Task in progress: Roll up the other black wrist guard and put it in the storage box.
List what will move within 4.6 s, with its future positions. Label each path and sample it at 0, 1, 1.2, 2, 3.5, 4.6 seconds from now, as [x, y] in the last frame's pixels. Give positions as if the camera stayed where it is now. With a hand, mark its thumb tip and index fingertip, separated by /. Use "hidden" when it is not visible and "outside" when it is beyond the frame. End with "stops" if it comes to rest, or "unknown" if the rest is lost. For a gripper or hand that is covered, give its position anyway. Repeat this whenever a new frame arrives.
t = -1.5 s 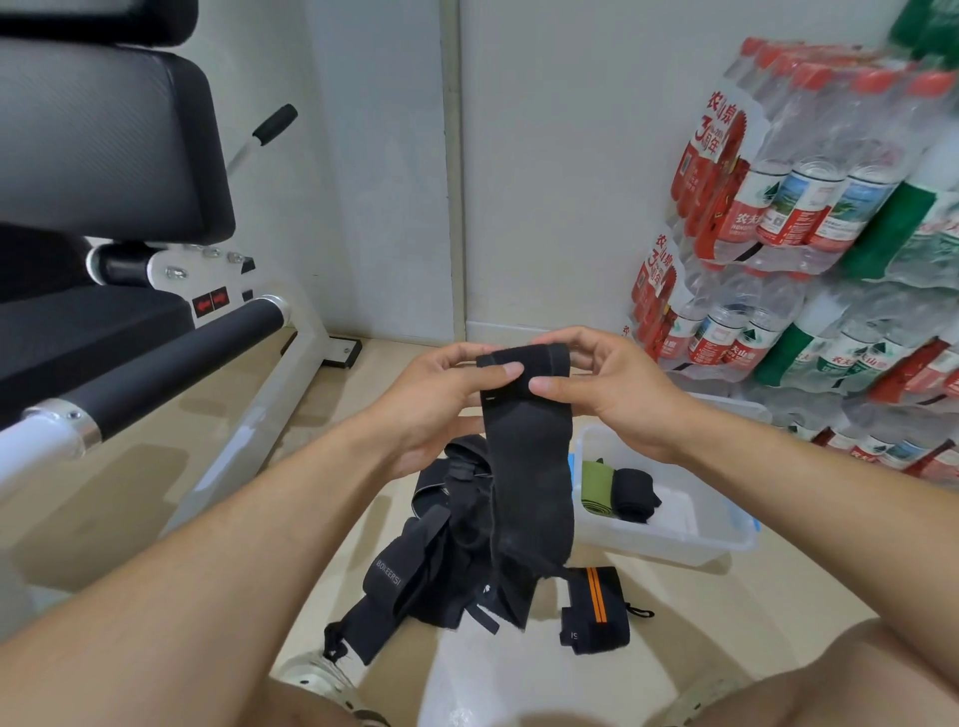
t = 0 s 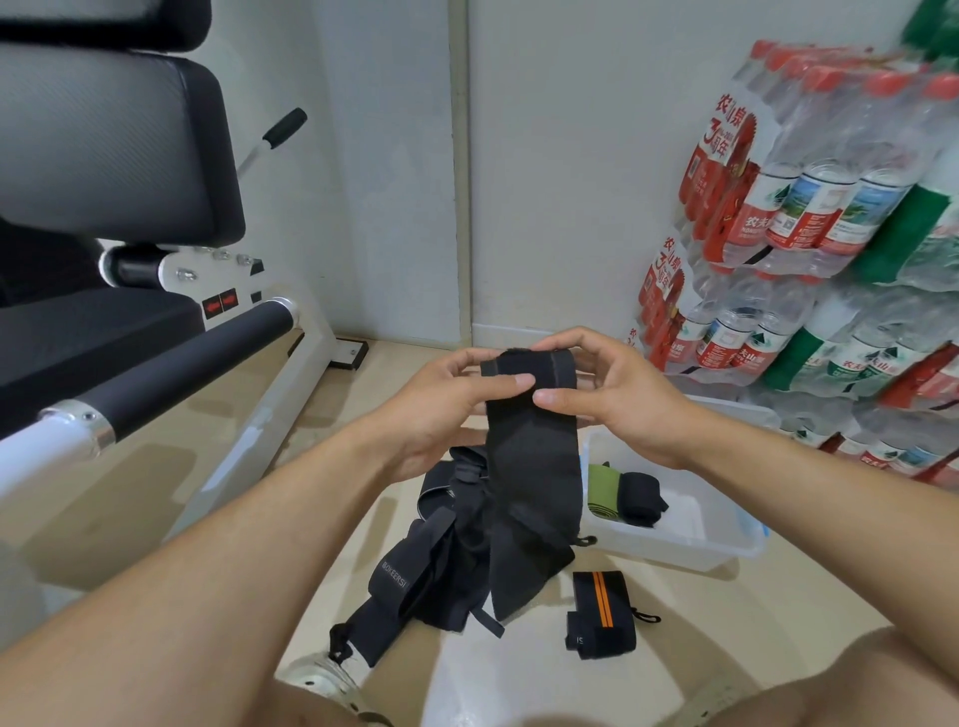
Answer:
black wrist guard with white logo: [533, 457] [522, 458] [519, 451] [525, 452] [516, 443] [529, 439]
left hand: [533, 385]/[524, 362] [521, 384]/[517, 352] [520, 393]/[517, 349] [521, 356]/[537, 372] [514, 374]/[522, 368] [513, 355]/[530, 366]
right hand: [539, 398]/[533, 357] [539, 372]/[519, 361] [537, 370]/[510, 373] [532, 406]/[524, 353] [537, 415]/[519, 354] [538, 406]/[528, 350]

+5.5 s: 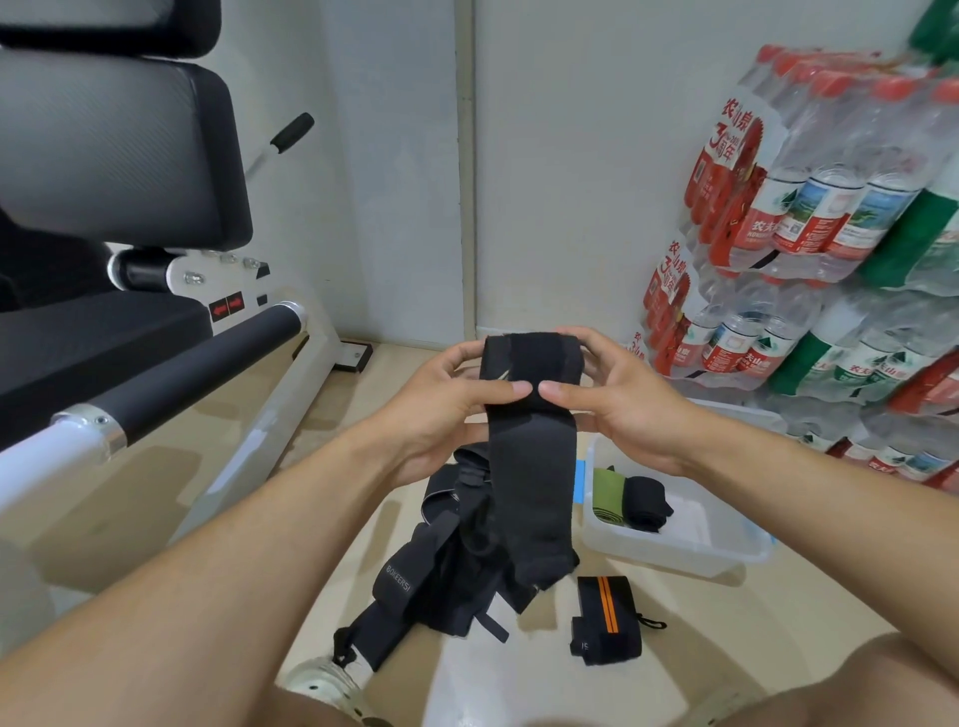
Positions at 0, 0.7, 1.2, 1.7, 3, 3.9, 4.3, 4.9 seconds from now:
black wrist guard with white logo: [532, 435] [535, 421] [534, 416] [523, 406] [529, 385] [536, 389] [527, 392] [529, 372]
left hand: [529, 393]/[517, 354] [526, 409]/[516, 354] [527, 368]/[530, 375] [512, 366]/[524, 353] [506, 372]/[512, 360] [520, 346]/[532, 357] [521, 369]/[529, 367] [530, 353]/[528, 358]
right hand: [541, 390]/[538, 344] [543, 368]/[528, 350] [539, 394]/[534, 333] [529, 363]/[513, 349] [546, 386]/[537, 345] [519, 400]/[530, 358] [511, 406]/[523, 368] [544, 371]/[524, 358]

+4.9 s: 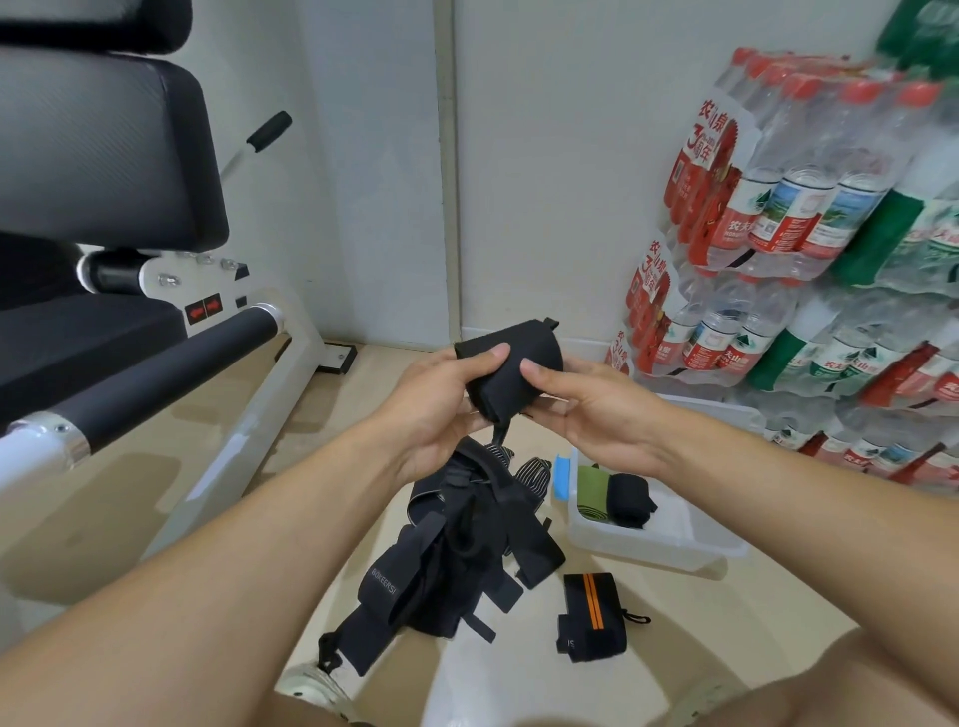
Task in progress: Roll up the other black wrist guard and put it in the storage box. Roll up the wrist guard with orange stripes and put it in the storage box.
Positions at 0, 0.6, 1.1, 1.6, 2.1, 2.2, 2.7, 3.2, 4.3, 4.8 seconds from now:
black wrist guard with white logo: [509, 372] [597, 421] [675, 467] [670, 500] stops
black BOKEERSI wrist strap: [387, 585] [387, 585] hidden hidden hidden hidden hidden hidden [375, 565] [361, 546]
left hand: [509, 353]/[508, 358] [586, 399]/[568, 422] [654, 462]/[624, 427] [646, 494]/[618, 445] [647, 498]/[631, 464] [648, 497]/[629, 460] [641, 505]/[616, 454] [580, 507]/[585, 462] [397, 496]/[402, 466] [377, 483]/[363, 467]
right hand: [523, 371]/[505, 358] [587, 406]/[583, 404] [647, 454]/[665, 445] [651, 498]/[692, 486] [658, 505]/[692, 498] [668, 508]/[698, 495] [687, 511]/[698, 498] [675, 496]/[695, 483] [425, 567]/[401, 524] [425, 476]/[410, 478]

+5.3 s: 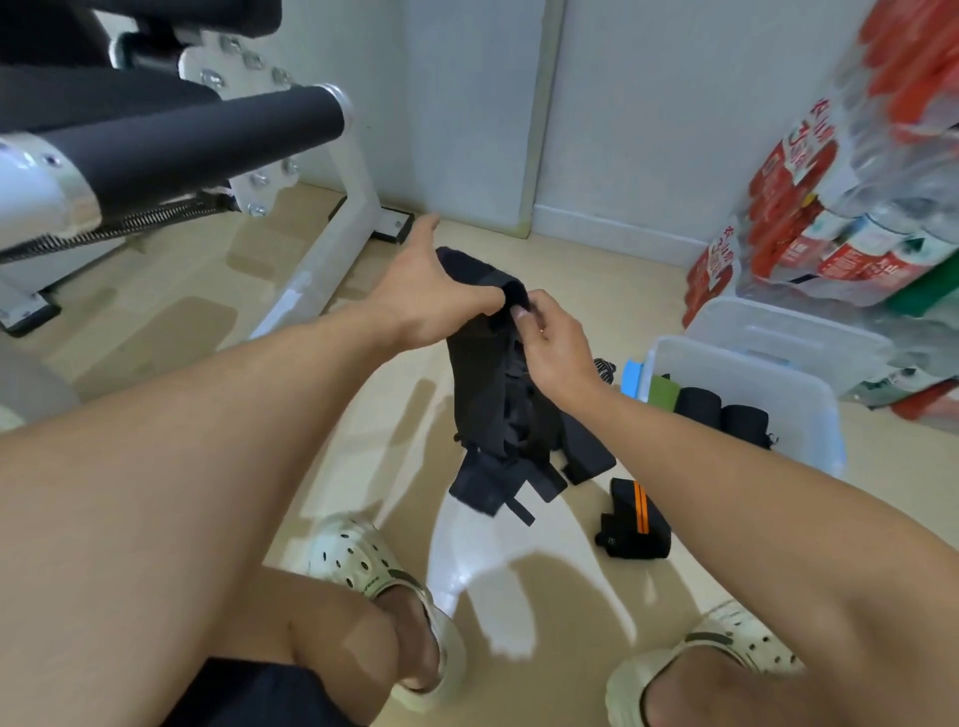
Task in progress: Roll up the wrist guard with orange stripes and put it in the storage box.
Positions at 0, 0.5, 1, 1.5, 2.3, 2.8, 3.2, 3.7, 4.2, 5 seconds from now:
wrist guard with orange stripes: [637, 520] [637, 520] [631, 538] [620, 540] [678, 279] [670, 312] [714, 360] [620, 381] [666, 294] [618, 307]
black BOKEERSI wrist strap: [479, 360] [446, 400] [449, 408] [499, 390] [557, 309] [557, 308] [539, 322] [545, 334] [551, 344] [549, 347]
left hand: [497, 293]/[437, 214] [502, 364]/[468, 260] [508, 382]/[478, 343] [509, 372]/[509, 275] [553, 209]/[468, 127] [564, 228]/[514, 122] [549, 229]/[512, 122] [560, 263]/[542, 155] [575, 251]/[535, 145] [581, 198]/[540, 150]
right hand: [521, 308]/[511, 318] [557, 320]/[551, 319] [629, 536]/[608, 510] [628, 529]/[626, 518] [695, 230]/[753, 242] [674, 222]/[684, 195] [695, 273]/[704, 264] [669, 313]/[689, 294] [704, 232]/[715, 248] [646, 270]/[661, 206]

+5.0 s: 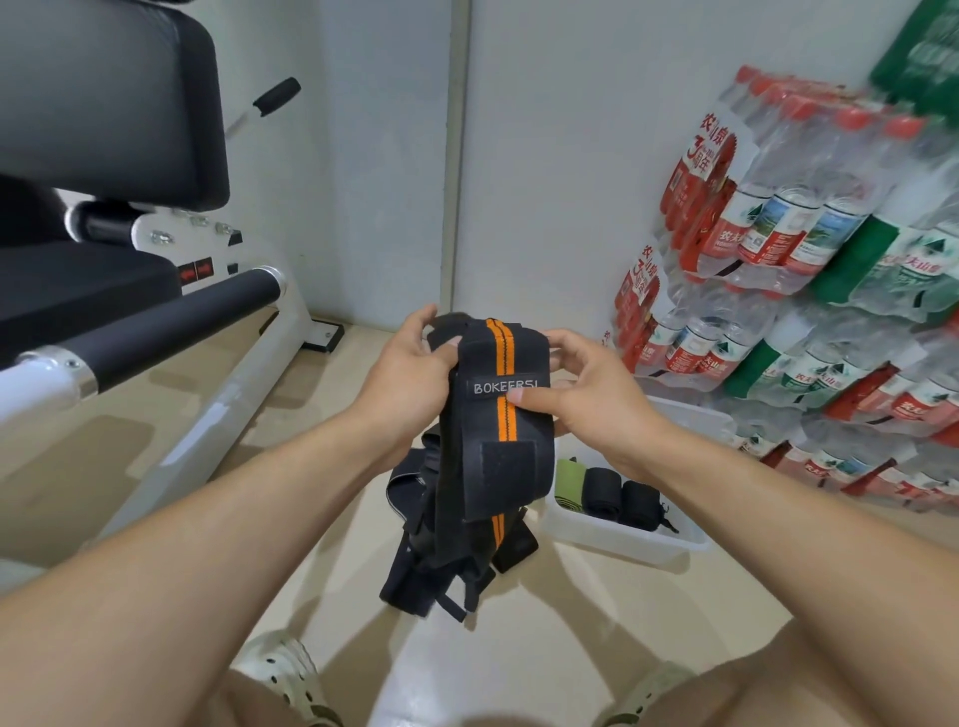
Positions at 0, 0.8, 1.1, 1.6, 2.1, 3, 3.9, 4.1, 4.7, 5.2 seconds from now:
wrist guard with orange stripes: [503, 412] [562, 403] [547, 438] [471, 357] [461, 382] [457, 409] [435, 375] [435, 375] [447, 376] [452, 372]
black BOKEERSI wrist strap: [450, 450] [456, 422] [493, 444] [501, 448] [522, 488] [568, 448] [496, 492] [476, 501] [505, 502] [530, 476]
left hand: [462, 339]/[433, 303] [455, 339]/[460, 327] [500, 380]/[509, 369] [480, 350]/[473, 344] [436, 319]/[406, 320] [456, 361]/[440, 323] [407, 327]/[387, 301] [432, 328]/[394, 306] [442, 343]/[386, 316] [432, 360]/[378, 300]
right hand: [511, 390]/[517, 344] [570, 344]/[586, 308] [552, 344]/[520, 319] [530, 325]/[515, 324] [502, 383]/[507, 392] [550, 349]/[547, 353] [475, 399]/[455, 397] [488, 373]/[472, 379] [482, 376]/[467, 383] [494, 348]/[485, 329]

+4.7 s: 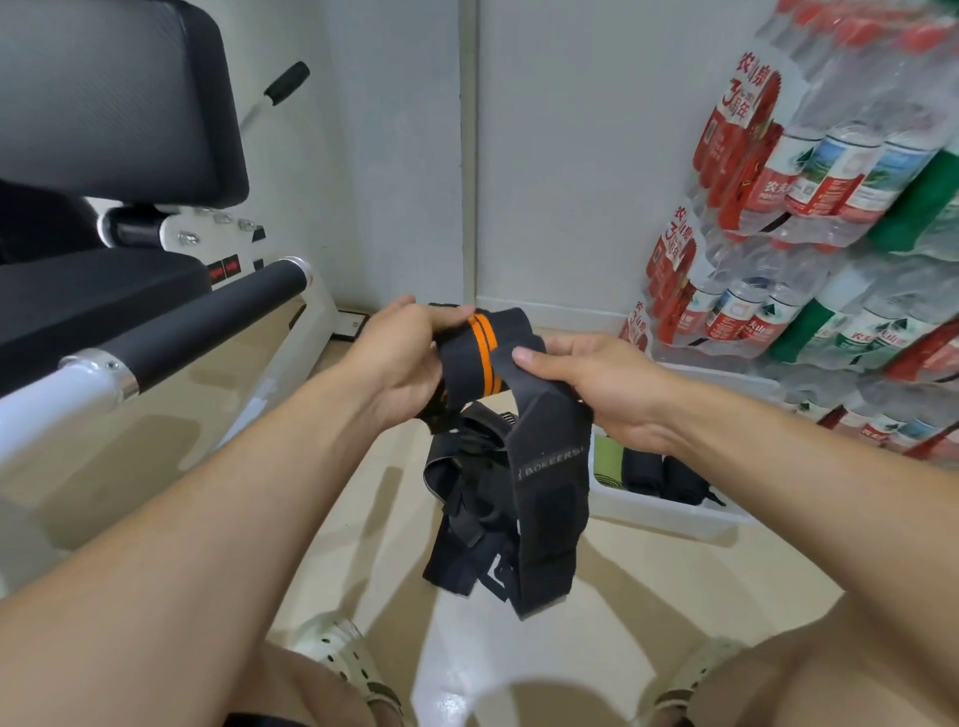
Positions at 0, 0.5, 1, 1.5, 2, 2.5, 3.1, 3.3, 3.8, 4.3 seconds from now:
wrist guard with orange stripes: [479, 357] [484, 353] [489, 306] [495, 310] [498, 302] [512, 308] [501, 325] [506, 335] [466, 374] [482, 402]
black BOKEERSI wrist strap: [548, 483] [572, 455] [525, 470] [540, 465] [529, 460] [531, 459] [541, 470] [537, 467] [519, 547] [497, 547]
left hand: [473, 323]/[413, 300] [464, 341]/[404, 284] [469, 312]/[392, 266] [478, 331]/[406, 268] [486, 327]/[405, 270] [509, 338]/[424, 279] [507, 328]/[422, 296] [505, 322]/[443, 308] [463, 297]/[442, 286] [513, 338]/[503, 272]
right hand: [516, 355]/[501, 363] [528, 324]/[516, 306] [501, 339]/[495, 340] [511, 333]/[505, 322] [517, 321]/[510, 319] [522, 317]/[522, 323] [519, 355]/[520, 325] [533, 334]/[525, 332] [504, 436]/[509, 453] [524, 333]/[493, 360]

